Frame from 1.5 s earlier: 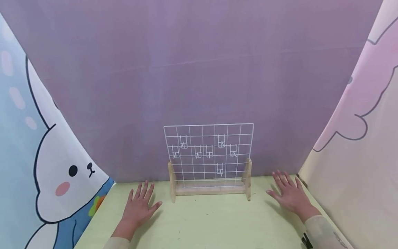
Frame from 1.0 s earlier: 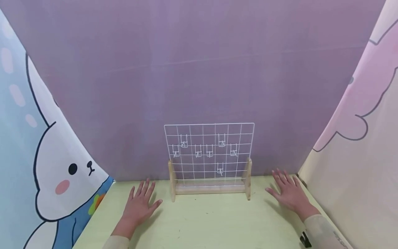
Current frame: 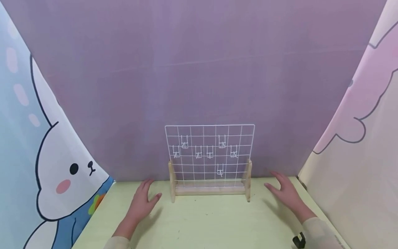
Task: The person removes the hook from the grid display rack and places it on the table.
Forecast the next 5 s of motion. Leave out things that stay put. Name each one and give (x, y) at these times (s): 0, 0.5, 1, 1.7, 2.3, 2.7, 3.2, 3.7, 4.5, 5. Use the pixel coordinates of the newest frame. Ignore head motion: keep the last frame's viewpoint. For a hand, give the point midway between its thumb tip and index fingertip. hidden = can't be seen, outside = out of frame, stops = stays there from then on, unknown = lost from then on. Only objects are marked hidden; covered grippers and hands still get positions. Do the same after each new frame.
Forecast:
left hand: (156, 186) (157, 185) (159, 183) (163, 178) (167, 170) (168, 164) (171, 159) (173, 159) stops
right hand: (267, 178) (264, 174) (260, 171) (254, 167) (251, 164) (250, 162) stops

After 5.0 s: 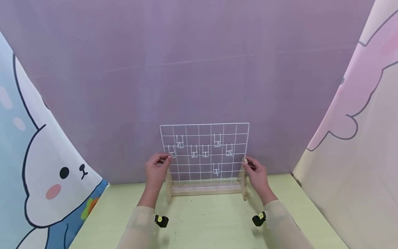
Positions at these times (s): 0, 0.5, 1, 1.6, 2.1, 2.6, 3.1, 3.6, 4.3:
white wire hook: (172, 153) (171, 151) (170, 150) (172, 161) (176, 170) (179, 176) (180, 181) (180, 185) (180, 192)
left hand: (169, 157) (166, 153) (164, 152) (165, 161) (170, 169) (173, 174) (174, 178) (174, 182) (176, 187)

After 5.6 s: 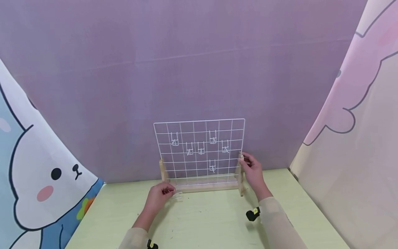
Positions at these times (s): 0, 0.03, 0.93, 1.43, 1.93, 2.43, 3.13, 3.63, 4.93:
left hand: (173, 192) (173, 192) (174, 194) (174, 195) (174, 193) (174, 188) (176, 180) (173, 163) (172, 144)

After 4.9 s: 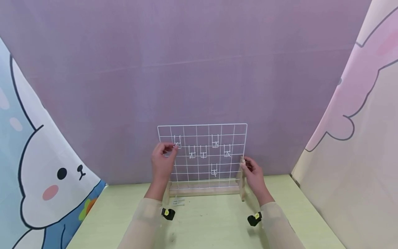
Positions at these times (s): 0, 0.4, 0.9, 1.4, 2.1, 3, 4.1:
white wire hook: (177, 143) (177, 143) (176, 141) (173, 144) (171, 150) (173, 159) (183, 172)
left hand: (175, 146) (174, 145) (171, 143) (168, 145) (165, 153) (168, 161) (177, 172)

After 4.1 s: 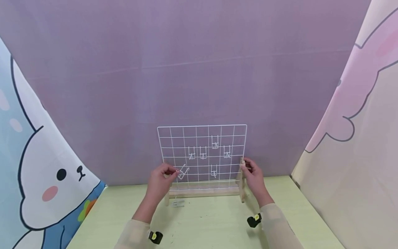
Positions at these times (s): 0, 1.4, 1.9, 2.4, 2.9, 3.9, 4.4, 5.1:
white wire hook: (183, 173) (191, 182) (193, 187) (194, 189) (196, 193) (196, 196) (195, 198) (194, 200)
left hand: (177, 173) (186, 182) (188, 185) (190, 188) (191, 190) (191, 194) stops

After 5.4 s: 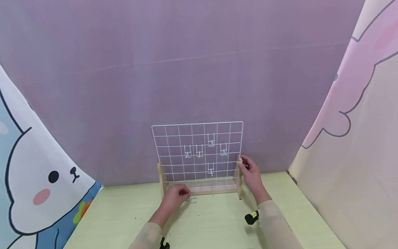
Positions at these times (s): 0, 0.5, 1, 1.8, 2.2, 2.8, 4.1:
left hand: (188, 195) (188, 195) (187, 193) (184, 178) (184, 168) (184, 159) (187, 158)

